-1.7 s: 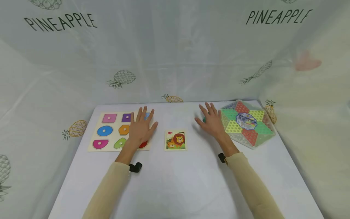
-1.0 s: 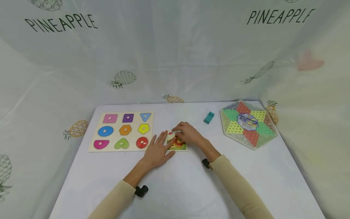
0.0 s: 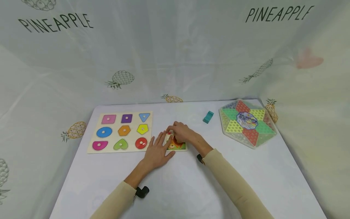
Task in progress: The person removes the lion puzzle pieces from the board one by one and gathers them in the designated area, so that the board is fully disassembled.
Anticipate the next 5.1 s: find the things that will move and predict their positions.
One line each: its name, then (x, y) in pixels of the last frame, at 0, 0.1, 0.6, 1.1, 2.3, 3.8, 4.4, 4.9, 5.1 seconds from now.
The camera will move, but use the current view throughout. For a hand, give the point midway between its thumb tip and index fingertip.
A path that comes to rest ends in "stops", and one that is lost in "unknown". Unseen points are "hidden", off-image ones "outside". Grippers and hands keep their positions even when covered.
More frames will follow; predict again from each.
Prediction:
cream corner puzzle piece with red spot: (170, 132) (170, 132) (170, 132) (169, 131) (175, 132) (192, 135) stops
right hand: (170, 134) (171, 134) (170, 134) (169, 134) (174, 132) (192, 133) stops

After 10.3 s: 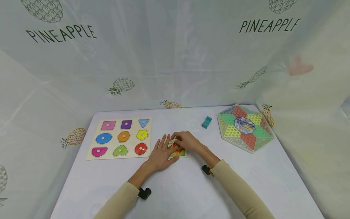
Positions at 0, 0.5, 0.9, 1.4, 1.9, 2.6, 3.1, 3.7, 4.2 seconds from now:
cream edge puzzle piece with bit of mane: (174, 139) (177, 138) (188, 136) (197, 139) stops
right hand: (174, 142) (177, 139) (189, 135) (199, 138) (198, 139) (198, 140) (198, 140) stops

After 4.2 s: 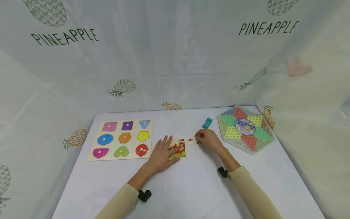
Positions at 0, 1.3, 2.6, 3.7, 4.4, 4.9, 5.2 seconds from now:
corner puzzle piece with brown mane: (182, 142) (182, 143) (182, 142) (204, 139) stops
right hand: (197, 139) (181, 147) (180, 142) (204, 137) (207, 140) stops

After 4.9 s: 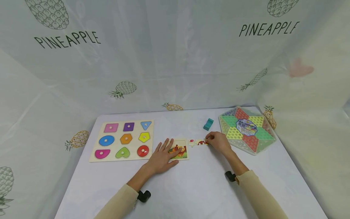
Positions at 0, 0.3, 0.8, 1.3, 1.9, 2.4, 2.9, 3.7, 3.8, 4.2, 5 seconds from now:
green and orange edge puzzle piece: (172, 150) (172, 150) (172, 150) (172, 150) (172, 150) (171, 150) (171, 150) (171, 149) (171, 149) (173, 149) (183, 146)
right hand: (207, 141) (207, 141) (207, 141) (207, 139) (180, 143) (173, 150) (174, 150) (173, 150) (173, 150) (173, 151) (185, 144)

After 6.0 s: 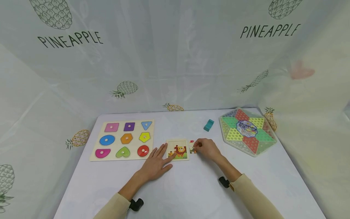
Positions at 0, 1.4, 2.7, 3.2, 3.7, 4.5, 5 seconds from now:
right hand: (195, 150) (195, 151) (178, 148) stops

